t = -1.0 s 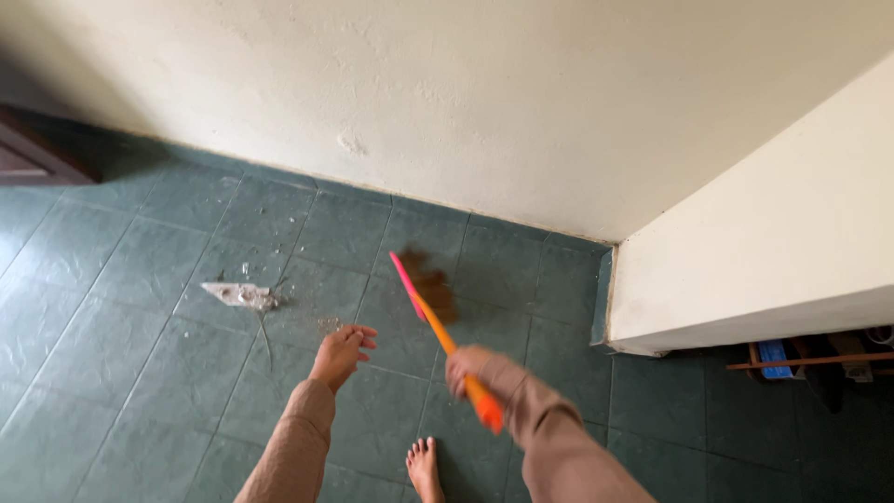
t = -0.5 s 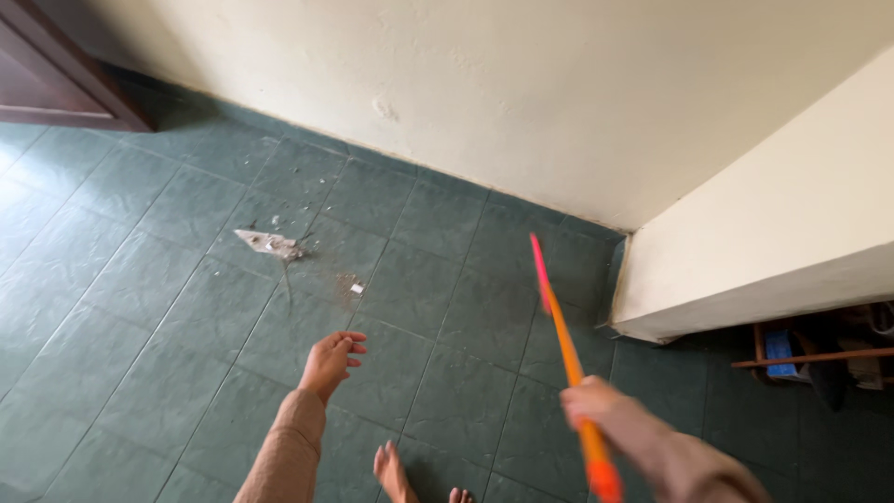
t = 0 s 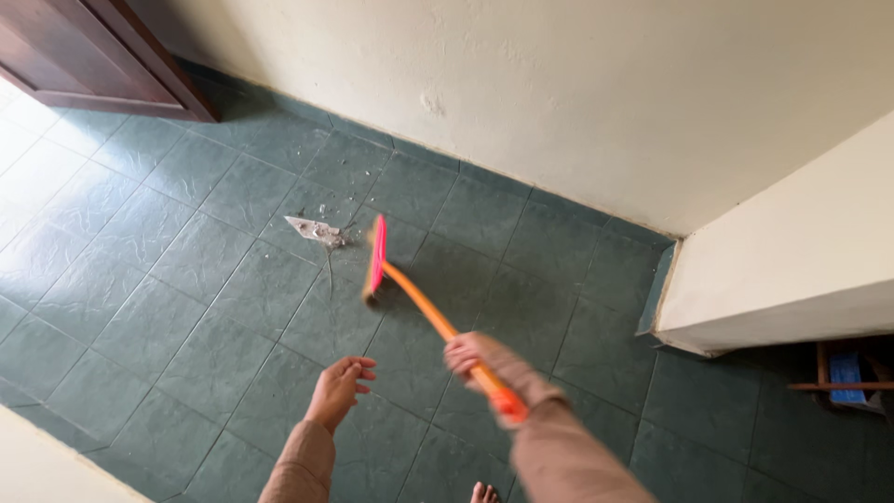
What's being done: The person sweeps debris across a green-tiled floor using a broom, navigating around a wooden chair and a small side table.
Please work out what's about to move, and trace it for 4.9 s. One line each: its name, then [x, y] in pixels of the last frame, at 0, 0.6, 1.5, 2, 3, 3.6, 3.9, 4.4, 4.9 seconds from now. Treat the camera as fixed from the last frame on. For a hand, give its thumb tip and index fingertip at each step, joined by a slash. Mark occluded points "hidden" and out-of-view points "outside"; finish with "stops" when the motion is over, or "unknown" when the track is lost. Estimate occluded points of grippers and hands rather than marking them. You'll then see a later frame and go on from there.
broom with orange handle and pink head: [422, 303] [598, 301] [484, 214] [430, 172] [423, 204] [417, 190] [350, 183] [393, 212] [420, 179]
left hand: [356, 368]/[372, 366] [389, 305]/[402, 305] [385, 247]/[398, 249] [385, 249]/[399, 251] [373, 237]/[388, 238] [364, 218]/[378, 216] [337, 237]/[350, 234] [338, 236]/[350, 232] [341, 263]/[353, 257]
right hand: [458, 341]/[460, 352] [584, 347]/[587, 362] unknown

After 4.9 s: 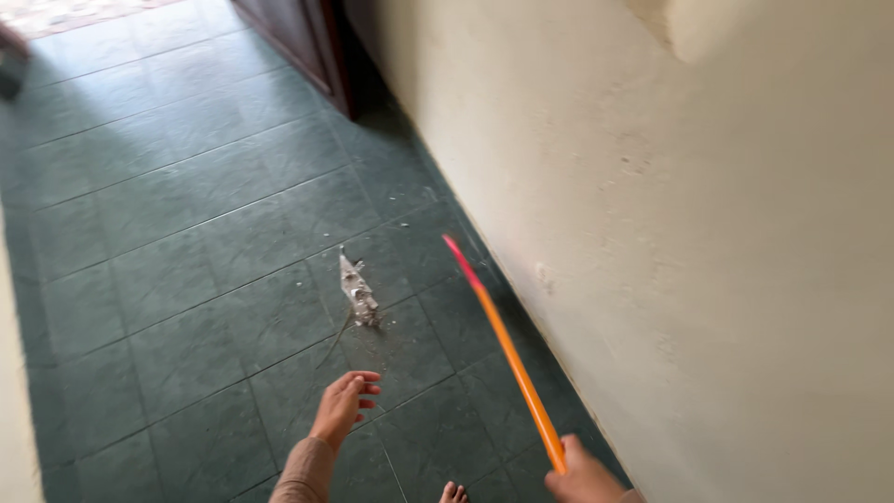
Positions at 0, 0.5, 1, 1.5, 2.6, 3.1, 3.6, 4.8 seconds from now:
broom with orange handle and pink head: [508, 349] [408, 344] [524, 411] [393, 431] outside outside outside outside
white paper scrap with clump of debris: [358, 291] [360, 284] [400, 355] stops
left hand: [359, 380]/[377, 379] [363, 435]/[382, 429] outside outside outside outside outside outside
right hand: [541, 465]/[542, 445] [435, 356]/[437, 357] [578, 484]/[581, 477] [422, 408]/[430, 405] outside outside outside [480, 488]/[483, 480]

